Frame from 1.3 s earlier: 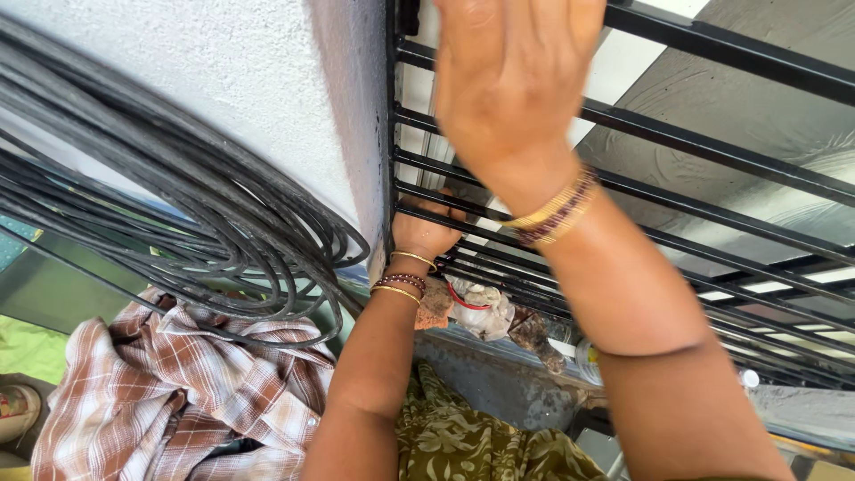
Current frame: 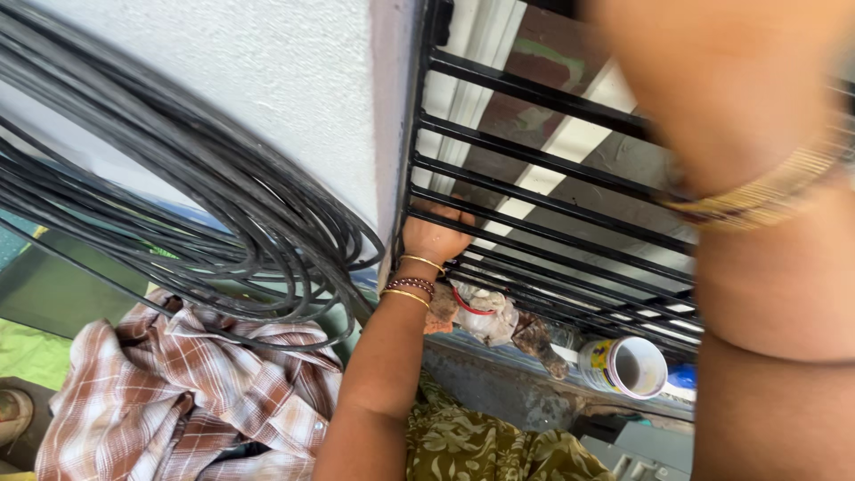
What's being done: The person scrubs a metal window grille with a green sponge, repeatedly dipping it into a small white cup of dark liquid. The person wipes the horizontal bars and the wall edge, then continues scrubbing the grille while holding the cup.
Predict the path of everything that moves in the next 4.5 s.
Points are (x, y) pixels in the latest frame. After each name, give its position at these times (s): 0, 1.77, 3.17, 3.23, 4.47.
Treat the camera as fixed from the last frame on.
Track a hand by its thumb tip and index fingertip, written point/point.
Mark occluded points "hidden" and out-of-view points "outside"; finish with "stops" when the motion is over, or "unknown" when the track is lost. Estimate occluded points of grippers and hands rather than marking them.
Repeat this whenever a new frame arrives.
green sponge: hidden hidden (393, 115) (396, 126) (403, 214)
left hand: (463, 211)/(453, 211) (461, 210)/(451, 216) (462, 206)/(448, 177) (460, 205)/(446, 176) (455, 207)/(443, 186)
right hand: (580, 3)/(572, 24) (496, 48)/(465, 34) (398, 151)/(385, 144) (396, 163)/(386, 159) (413, 233)/(406, 228)

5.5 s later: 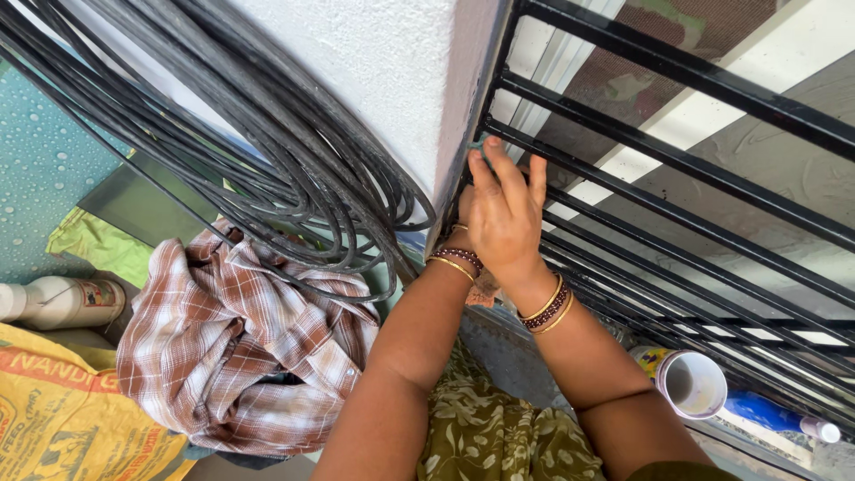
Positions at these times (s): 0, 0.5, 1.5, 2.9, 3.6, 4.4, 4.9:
green sponge: (481, 151) (475, 160) (474, 172) hidden hidden (451, 210) (447, 214)
left hand: (518, 177)/(498, 154) (518, 185)/(518, 175) (483, 293)/(493, 259) (460, 268)/(470, 227) (495, 174)/(499, 150) (498, 158)/(489, 152) (503, 153)/(495, 152)
right hand: (478, 186)/(475, 154) (492, 187)/(482, 180) (452, 223)/(450, 181) (445, 252)/(458, 210) (430, 218)/(438, 197) (424, 252)/(448, 211) (418, 253)/(445, 202)

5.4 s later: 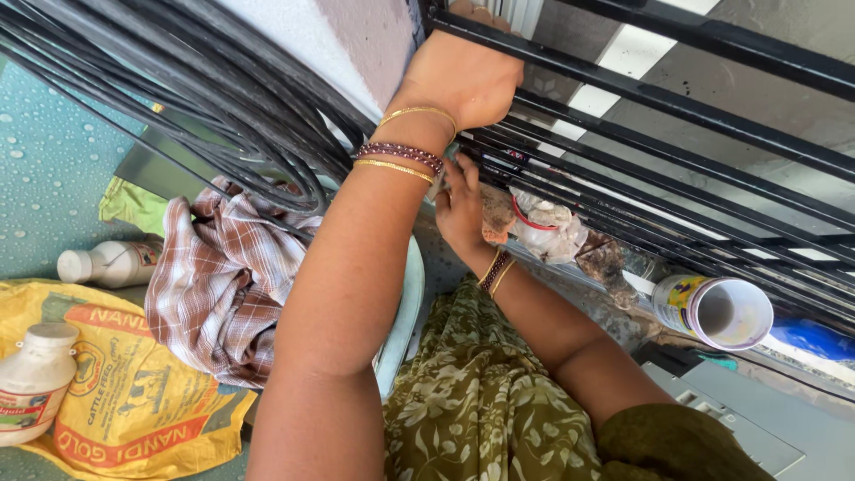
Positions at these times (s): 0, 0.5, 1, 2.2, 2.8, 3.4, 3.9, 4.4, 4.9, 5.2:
green sponge: (448, 160) hidden hidden hidden hidden hidden hidden hidden hidden (497, 197)
left hand: (500, 70)/(493, 63) (505, 70)/(497, 62) (502, 75)/(494, 69) (507, 68)/(497, 64) (503, 74)/(500, 80) (508, 69)/(500, 66) (507, 68)/(496, 66) (504, 60)/(493, 56) (502, 65)/(491, 60) (498, 71)/(487, 68)
right hand: (446, 190)/(445, 159) (439, 191)/(449, 165) (433, 182)/(444, 154) (441, 173)/(439, 161) (448, 173)/(447, 168) (436, 169)/(435, 166) (434, 184)/(435, 169) (439, 176)/(437, 164) (434, 175)/(439, 165) (488, 210)/(513, 209)

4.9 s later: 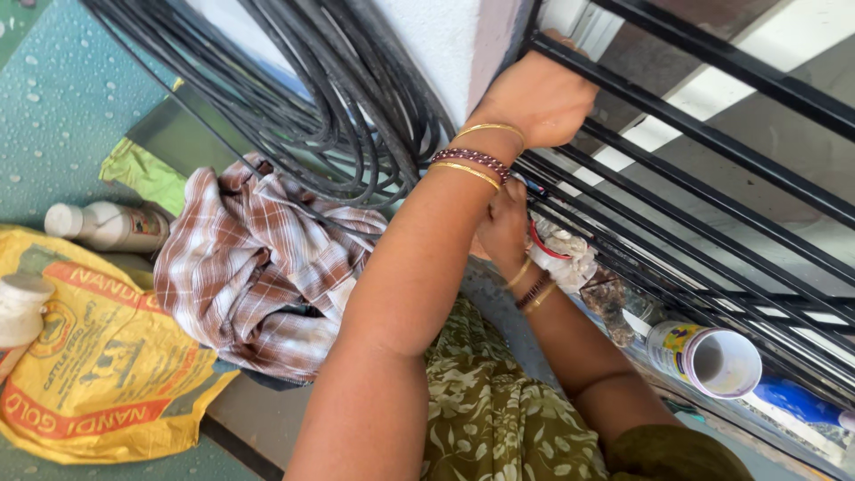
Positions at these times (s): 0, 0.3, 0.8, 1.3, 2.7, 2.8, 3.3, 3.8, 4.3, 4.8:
green sponge: hidden (537, 227) (746, 381) hidden hidden hidden (843, 337) outside (792, 331) (648, 242)
left hand: (566, 106)/(554, 100) (559, 111)/(548, 107) (562, 102)/(565, 103) (560, 89)/(557, 92) (582, 75)/(565, 88) (581, 76)/(563, 90) (581, 75)/(574, 79) (566, 87)/(565, 89) (568, 86)/(561, 91) (561, 99)/(562, 101)
right hand: (472, 196)/(479, 189) (526, 237)/(551, 240) (761, 367)/(762, 354) (690, 353)/(683, 347) (715, 334)/(704, 354) (718, 337)/(712, 351) (816, 330)/outside (854, 367)/outside (790, 348)/(797, 348) (629, 256)/(635, 248)

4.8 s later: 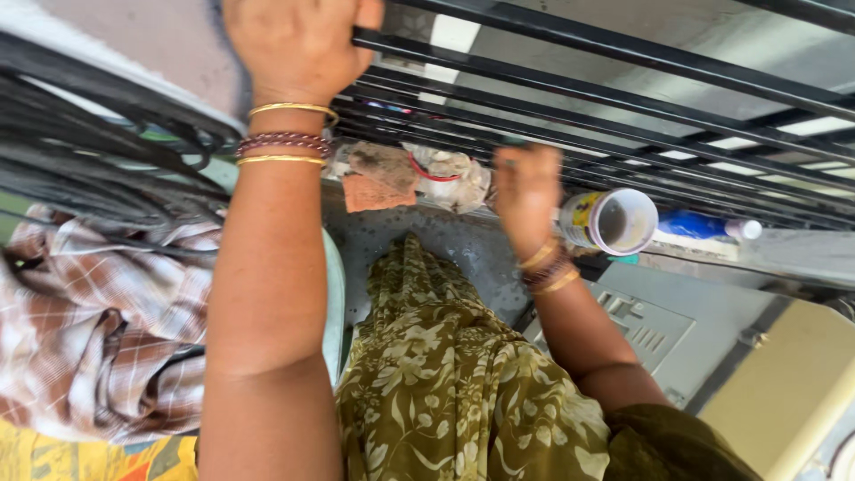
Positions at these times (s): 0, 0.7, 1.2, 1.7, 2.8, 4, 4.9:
small white cup with yellow label: (611, 222) (611, 222) (611, 222) (611, 222) (606, 251) (416, 196) (405, 182)
left hand: (346, 13)/(344, 16) outside (360, 5)/outside (359, 7)/outside (460, 246)/(485, 205) (427, 248)/(396, 227) (410, 233)/(377, 208)
right hand: (502, 164)/(504, 155) (527, 160)/(527, 134) (454, 145)/(444, 113) (497, 160)/(493, 126) (583, 279)/(591, 269) (454, 206)/(414, 190) (407, 98)/(382, 38)

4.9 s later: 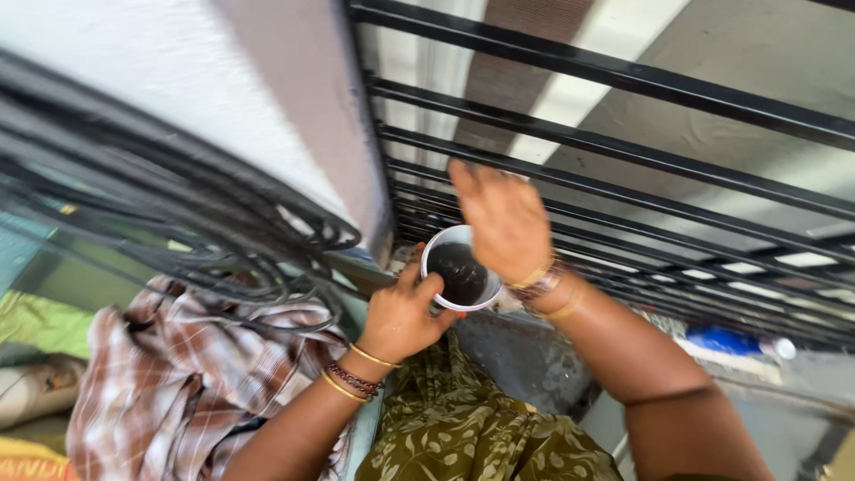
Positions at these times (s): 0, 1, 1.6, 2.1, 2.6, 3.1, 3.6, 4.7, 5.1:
green sponge: hidden hidden hidden hidden (473, 157) hidden hidden (826, 227) hidden
small white cup with yellow label: (462, 269) (524, 303) (534, 274) (524, 273) (508, 277) (521, 270) (520, 258) (531, 262) (528, 269)
left hand: (463, 311)/(437, 288) (512, 344)/(492, 321) (511, 317)/(488, 290) (513, 317)/(476, 296) (505, 316)/(481, 284) (504, 314)/(480, 296) (507, 313)/(474, 284) (516, 321)/(480, 286) (515, 321)/(481, 290)
right hand: (474, 207)/(461, 167) (521, 322)/(512, 314) (454, 186)/(451, 132) (733, 243)/(746, 222) (462, 209)/(459, 151) (503, 285)/(498, 285) (560, 296)/(515, 275) (817, 245)/(840, 217) (727, 197)/(725, 175)

